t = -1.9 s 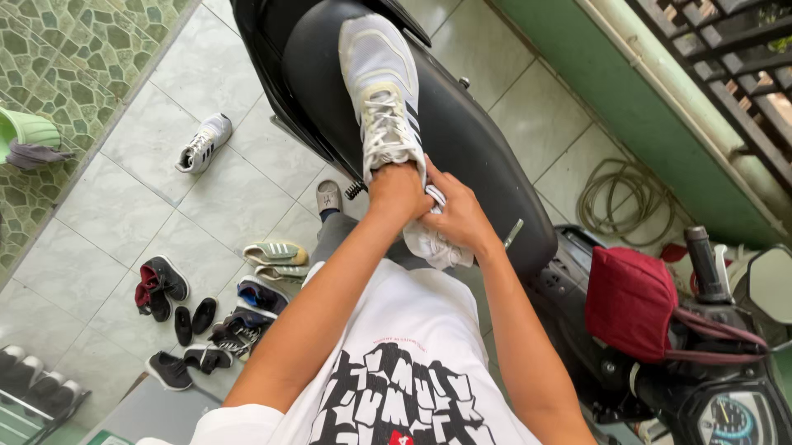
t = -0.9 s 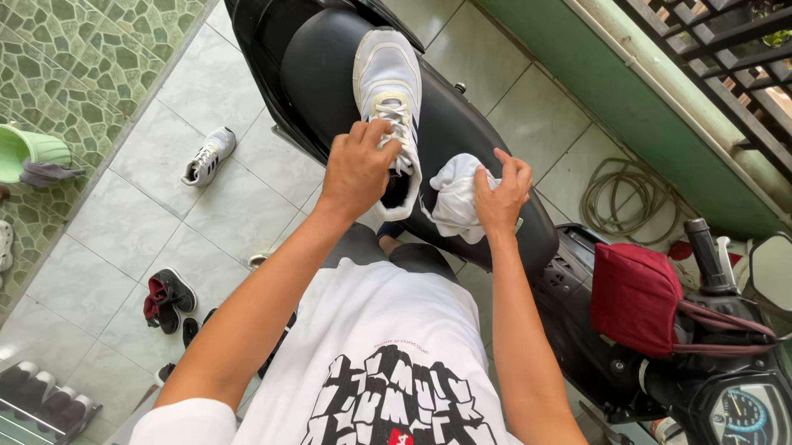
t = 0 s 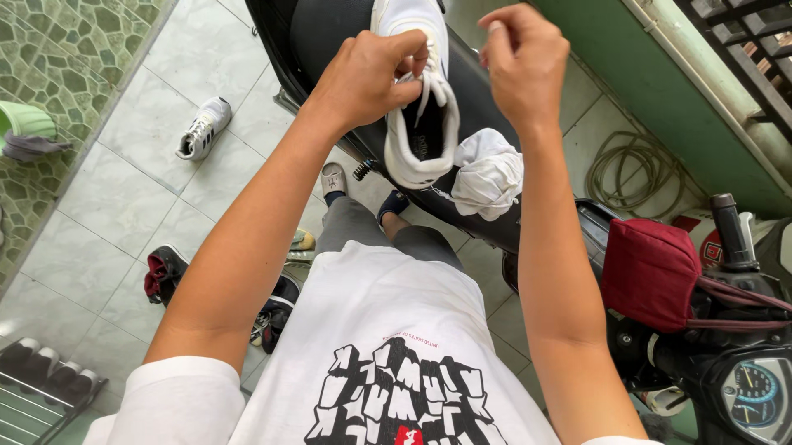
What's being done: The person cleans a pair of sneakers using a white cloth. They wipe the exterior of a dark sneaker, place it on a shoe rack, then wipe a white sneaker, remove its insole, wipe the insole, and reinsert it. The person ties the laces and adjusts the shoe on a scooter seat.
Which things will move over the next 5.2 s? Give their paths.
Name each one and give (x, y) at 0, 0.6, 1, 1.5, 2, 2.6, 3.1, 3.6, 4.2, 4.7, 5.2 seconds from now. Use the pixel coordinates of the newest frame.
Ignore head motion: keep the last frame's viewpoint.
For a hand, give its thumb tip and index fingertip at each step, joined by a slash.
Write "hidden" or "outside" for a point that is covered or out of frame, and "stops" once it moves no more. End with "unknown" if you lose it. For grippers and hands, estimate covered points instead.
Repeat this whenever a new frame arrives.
white sneaker with black stripes: (417, 80) (444, 70) (454, 69) (449, 64) (440, 73) (436, 71) (435, 67) (433, 60) (426, 61) (443, 68) (449, 77)
black and blue insole: (424, 131) (448, 104) (477, 93) (457, 97) (447, 109) (460, 118) (459, 118) (456, 116) (463, 122) (480, 162) (505, 208)
left hand: (416, 85)/(415, 64) (441, 54)/(439, 38) (461, 45)/(458, 31) (447, 53)/(444, 39) (440, 65)/(440, 55) (455, 83)/(455, 71) (455, 85)/(452, 74) (448, 90)/(450, 77) (450, 89)/(449, 76) (462, 98)/(461, 87) (472, 106)/(470, 99)
right hand: (490, 27)/(481, 29) (458, 52)/(463, 38) (476, 54)/(471, 27) (488, 26)/(480, 16) (486, 106)/(479, 93) (458, 104)/(459, 95) (451, 112)/(468, 105) (449, 137)/(467, 133) (477, 122)/(475, 129) (502, 199)/(486, 201) (537, 265)/(520, 252)

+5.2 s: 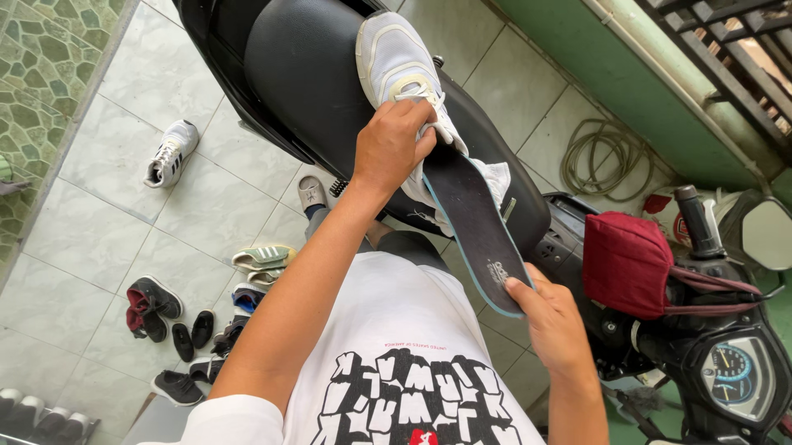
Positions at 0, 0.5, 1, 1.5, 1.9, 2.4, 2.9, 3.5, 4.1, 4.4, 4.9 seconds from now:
white sneaker with black stripes: (406, 96) (408, 107) (413, 113) stops
white cloth: (488, 188) (488, 188) (488, 188) (465, 203) (425, 258) (246, 320) (181, 372) (159, 363) outside outside (270, 386)
black and blue insole: (474, 225) (525, 263) (387, 208) (275, 226) (265, 265) (78, 302) outside outside (22, 394) (15, 381) (7, 394)
left hand: (431, 129)/(427, 122) (438, 147)/(421, 130) (291, 150)/(369, 98) (171, 212)/(245, 133) (198, 246)/(269, 179) outside outside outside outside outside outside
right hand: (510, 280)/(494, 266) (575, 342)/(555, 327) (467, 272)/(454, 261) (474, 192)/(484, 172) (454, 236)/(476, 206) (304, 277)/(290, 251) (228, 333)/(209, 311) (217, 325)/(195, 307) (169, 372)/(163, 362) (72, 399)/(44, 385) (247, 317)/(233, 295)

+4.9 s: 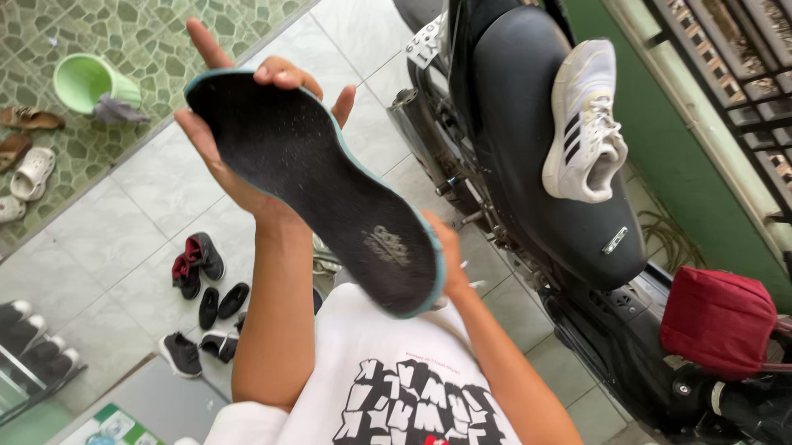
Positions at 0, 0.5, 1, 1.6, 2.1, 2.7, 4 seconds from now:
white sneaker with black stripes: (587, 122) (587, 122) (587, 122) (587, 122) (587, 122) (587, 122) (589, 105)
white cloth: (445, 287) (444, 232) (417, 229) (473, 180) (585, 271) (603, 217) (624, 202)
black and blue insole: (317, 183) (326, 171) (368, 100) (429, 187) (440, 108) (539, 180) (645, 208)
left hand: (171, 105)/(198, 38) (181, 121)/(230, 44) (351, 176)/(354, 106) (378, 177)/(445, 175) (398, 120)/(454, 105) (537, 188)/(528, 174) (607, 146)/(606, 138)
right hand: (409, 238)/(403, 214) (443, 260)/(421, 205) (401, 253)/(378, 232) (474, 210)/(486, 170) (611, 259)/(614, 242) (619, 211)/(647, 195) (639, 220)/(640, 207)

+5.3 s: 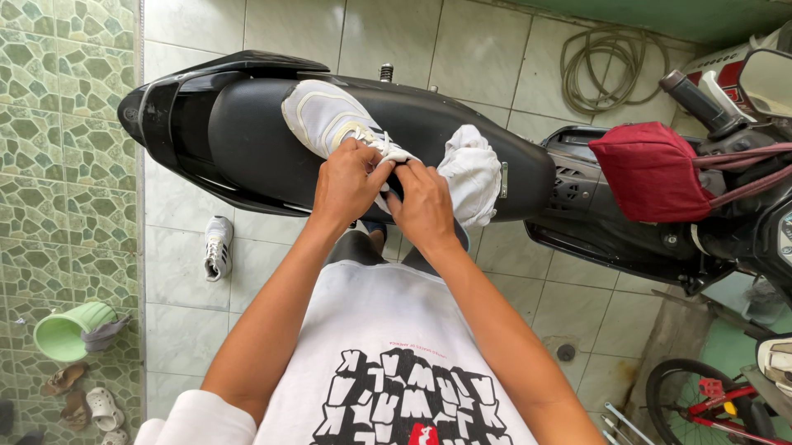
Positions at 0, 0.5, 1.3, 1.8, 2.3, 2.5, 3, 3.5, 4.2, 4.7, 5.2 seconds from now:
white sneaker with black stripes: (349, 138) (347, 141) (350, 139) (364, 153) (350, 179) (342, 192) (365, 156) (361, 147) (360, 149) (364, 147) (367, 150)
black and blue insole: (398, 188) (406, 189) (394, 185) hidden hidden hidden (396, 243) (402, 234) stops
left hand: (391, 163)/(380, 165) (391, 163)/(380, 165) (394, 169)/(384, 170) (322, 136)/(272, 101) (290, 190)/(348, 132) (267, 204)/(333, 118) (384, 195)/(367, 158) (377, 183)/(374, 172) (379, 192)/(382, 162) (388, 189)/(387, 177) (375, 167)/(369, 172)
right hand: (389, 196)/(393, 171) (417, 214)/(419, 198) (402, 196)/(398, 183) (405, 200)/(398, 174) (390, 267)/(383, 239) (389, 275)/(380, 238) (383, 204)/(383, 186) (395, 183)/(392, 172) (399, 181)/(398, 177) (404, 165)/(402, 178) (410, 154)/(411, 167)

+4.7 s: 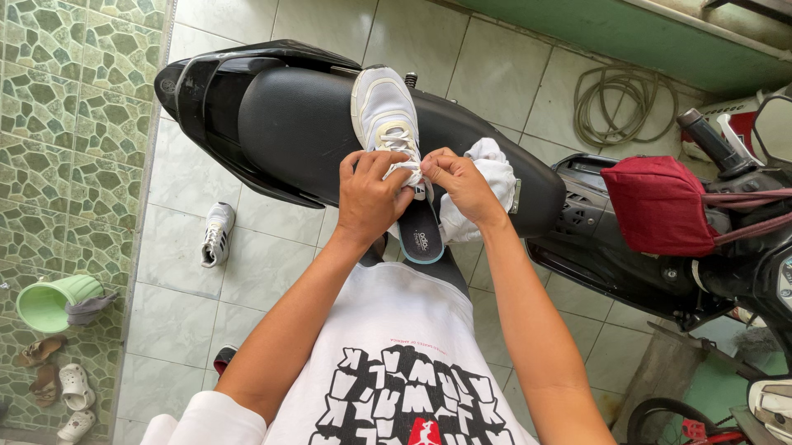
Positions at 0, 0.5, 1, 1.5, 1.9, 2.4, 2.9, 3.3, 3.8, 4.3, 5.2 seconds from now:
left hand: (407, 186)/(408, 174) (399, 162)/(391, 168) (376, 139)/(383, 149) (399, 179)/(388, 162) (389, 183)/(380, 181) (267, 170)/(240, 156) (400, 187)/(397, 169) (408, 201)/(409, 188) (389, 194)/(380, 186) (388, 190)/(376, 156) (408, 198)/(399, 189)
right hand: (424, 165)/(420, 178) (431, 155)/(430, 169) (458, 158)/(453, 165) (458, 149)/(451, 156) (461, 149)/(457, 156) (532, 126)/(556, 110) (425, 178)/(423, 169) (407, 191)/(415, 161) (439, 149)/(432, 146) (465, 184)/(477, 164) (425, 190)/(424, 184)

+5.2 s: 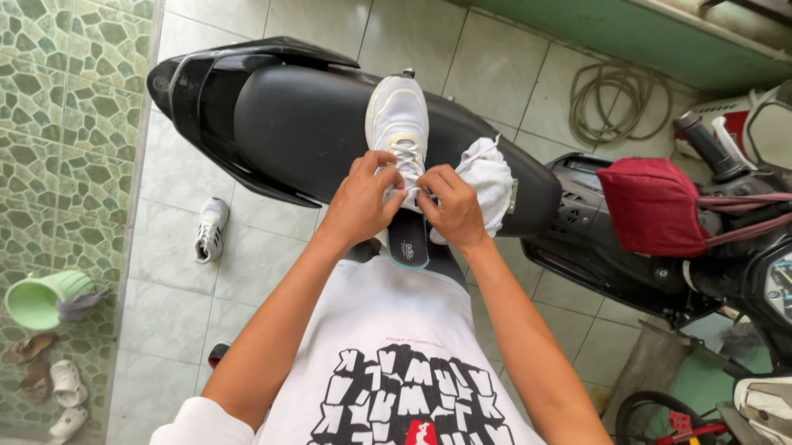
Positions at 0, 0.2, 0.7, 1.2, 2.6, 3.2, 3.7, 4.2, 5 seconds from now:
black and blue insole: (408, 236) (408, 236) (408, 236) (418, 236) (435, 221) (440, 217) (444, 211) (447, 213) hidden
left hand: (405, 200)/(397, 191) (414, 189)/(401, 188) (396, 211)/(396, 203) (402, 185)/(387, 133) (415, 190)/(414, 181) (425, 193)/(415, 191) (430, 190)/(419, 192) (432, 193)/(420, 196) (429, 202)/(418, 203)
right hand: (423, 192)/(421, 186) (429, 185)/(427, 177) (416, 191)/(418, 171) (417, 192)/(423, 150) (428, 245)/(430, 223) (432, 245)/(430, 201) (451, 232)/(442, 199) (443, 222)/(433, 208) (429, 225)/(426, 211)

